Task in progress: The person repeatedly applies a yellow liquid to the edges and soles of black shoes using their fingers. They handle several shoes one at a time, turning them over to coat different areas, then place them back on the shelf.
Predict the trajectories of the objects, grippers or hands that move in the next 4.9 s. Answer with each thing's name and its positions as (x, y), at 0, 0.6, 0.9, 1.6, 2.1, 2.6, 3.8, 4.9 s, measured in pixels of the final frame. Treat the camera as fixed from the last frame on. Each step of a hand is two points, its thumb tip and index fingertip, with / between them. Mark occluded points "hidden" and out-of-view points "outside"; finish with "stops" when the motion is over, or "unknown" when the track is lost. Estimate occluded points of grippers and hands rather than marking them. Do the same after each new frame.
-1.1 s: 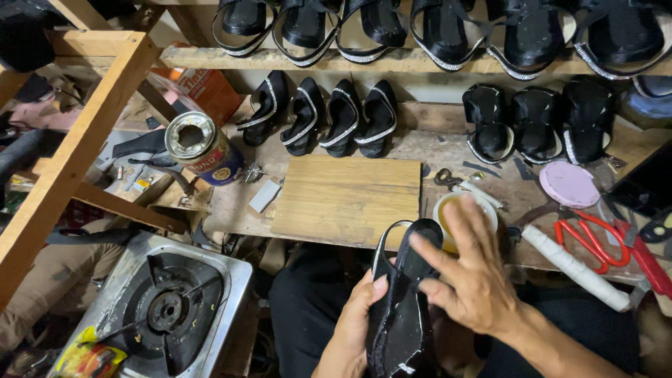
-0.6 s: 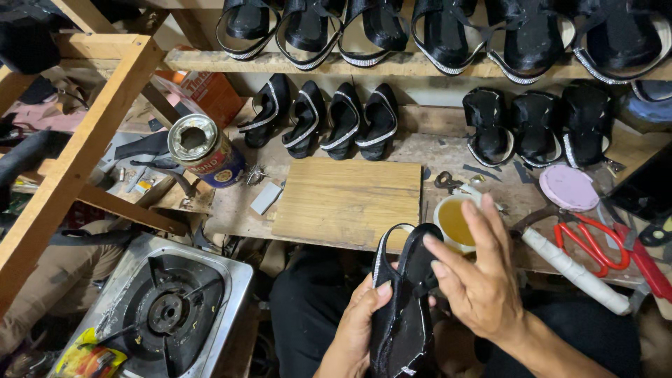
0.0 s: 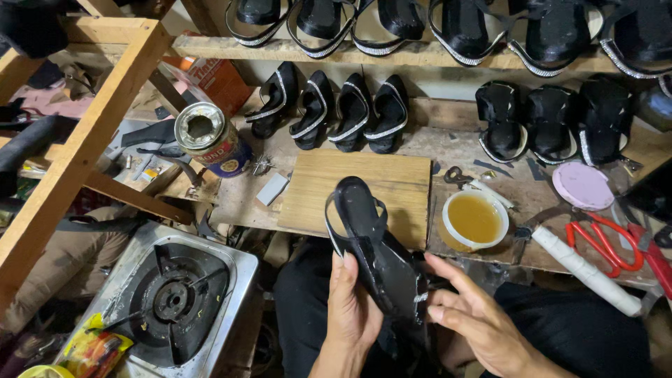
black slingback shoe with rhinestone trim: (385, 265) (423, 312) (422, 302) (400, 263) (414, 264) (415, 264) (402, 253) (410, 241)
left hand: (348, 257)/(356, 226) (330, 278)/(421, 324) (377, 305)/(390, 316) (376, 282)/(384, 278) (392, 282)/(401, 283) (391, 278)/(398, 284) (376, 267)/(384, 276) (378, 254)/(389, 262)
right hand: (437, 310)/(427, 261) (477, 264)/(454, 209) (472, 253)/(450, 207) (473, 245)/(484, 231) (428, 308)/(417, 274) (433, 310)/(420, 283) (441, 287)/(438, 268) (410, 316)/(395, 285)

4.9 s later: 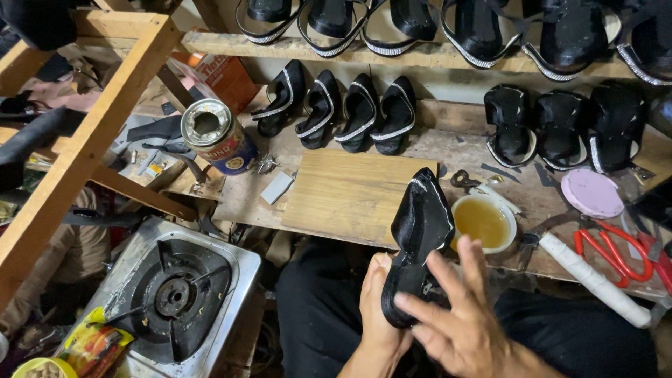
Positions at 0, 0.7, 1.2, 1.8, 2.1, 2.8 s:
black slingback shoe with rhinestone trim: (417, 247) (424, 252) (391, 257) (424, 278) (417, 281) (409, 272)
left hand: (383, 259)/(394, 267) (388, 268)/(398, 272) (362, 267)/(368, 281) (389, 287)/(397, 296) (384, 285)/(394, 295) (372, 281)/(387, 293)
right hand: (416, 324)/(401, 293) (409, 338)/(393, 313) (467, 258)/(479, 225) (480, 268)/(458, 235) (457, 292)/(443, 262) (424, 313)/(418, 279)

